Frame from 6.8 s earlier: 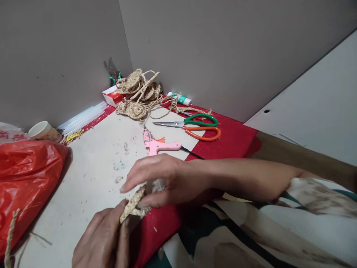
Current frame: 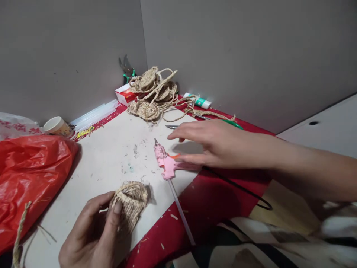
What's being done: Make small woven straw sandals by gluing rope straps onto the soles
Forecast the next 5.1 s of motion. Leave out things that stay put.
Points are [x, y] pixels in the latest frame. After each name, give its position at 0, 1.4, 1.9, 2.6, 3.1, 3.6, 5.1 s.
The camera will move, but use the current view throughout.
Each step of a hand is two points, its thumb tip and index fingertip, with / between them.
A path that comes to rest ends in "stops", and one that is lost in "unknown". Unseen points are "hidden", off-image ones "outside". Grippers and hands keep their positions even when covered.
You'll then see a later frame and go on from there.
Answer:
woven straw sandal sole: [129, 205] [136, 216] [138, 224] [126, 205] [127, 197] [122, 190] [141, 205]
left hand: [121, 206]/[112, 198] [129, 205]/[117, 194] unknown
right hand: [176, 164]/[168, 147] [135, 200]/[120, 183] [139, 199]/[133, 199] [123, 209]/[143, 209] [123, 189]/[142, 189] [135, 177]/[140, 179] [137, 185]/[126, 172]

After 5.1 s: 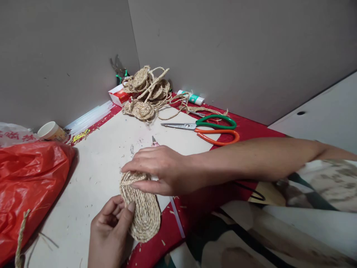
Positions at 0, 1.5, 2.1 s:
left hand: [133, 206]/[131, 198] [119, 207]/[124, 193] [119, 207]/[123, 193]
right hand: [134, 187]/[123, 174] [161, 183]/[158, 185] [159, 184]/[162, 186]

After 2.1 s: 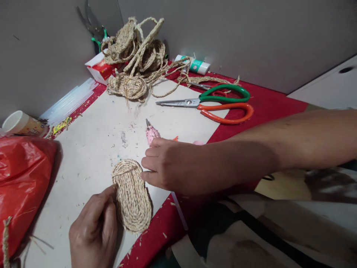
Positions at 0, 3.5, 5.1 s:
long braided straw rope: [6, 243] [108, 174] hidden
left hand: [112, 206]/[115, 190] [72, 130]/[67, 134] unknown
right hand: [155, 176]/[159, 178] [164, 210]/[133, 171] [204, 124]/[194, 128]

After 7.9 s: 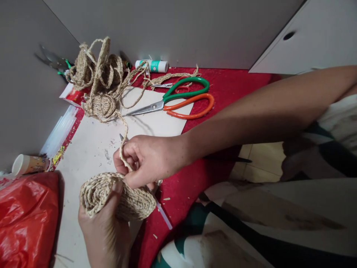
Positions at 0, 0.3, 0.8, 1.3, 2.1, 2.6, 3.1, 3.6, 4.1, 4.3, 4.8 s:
woven straw sandal sole: [118, 197] [115, 201] [106, 202] [106, 202] [108, 201] [117, 196] [120, 194] [109, 198] [110, 197] stops
short braided straw strap: [122, 150] [123, 149] [141, 133] [144, 132] [141, 128] [172, 148] [176, 153] [177, 155] [183, 166] [166, 144] [165, 143]
right hand: [130, 186]/[128, 178] [130, 188]/[128, 179] [126, 184]/[116, 183] [123, 179]/[118, 178] [120, 182]/[121, 171] [131, 177]/[131, 174] [131, 179]/[128, 173] [128, 177]/[129, 179] [129, 178]/[131, 181] [131, 177]/[131, 178] [130, 180]/[124, 172]

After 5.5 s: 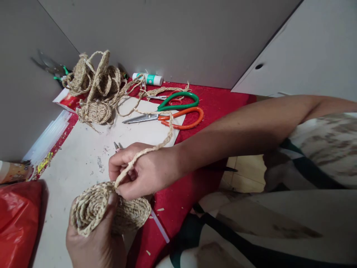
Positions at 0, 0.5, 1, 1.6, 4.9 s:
woven straw sandal sole: [110, 208] [117, 209] [110, 222] [112, 223] hidden
short braided straw strap: [158, 147] [174, 161] [159, 154] [166, 172] [165, 195]
left hand: [114, 195]/[100, 191] [122, 192]/[110, 190] [106, 198]/[101, 180] [114, 199]/[105, 187] unknown
right hand: [124, 192]/[120, 189] [130, 190]/[131, 184] [120, 197]/[110, 195] [115, 209]/[115, 201] [129, 204]/[128, 203]

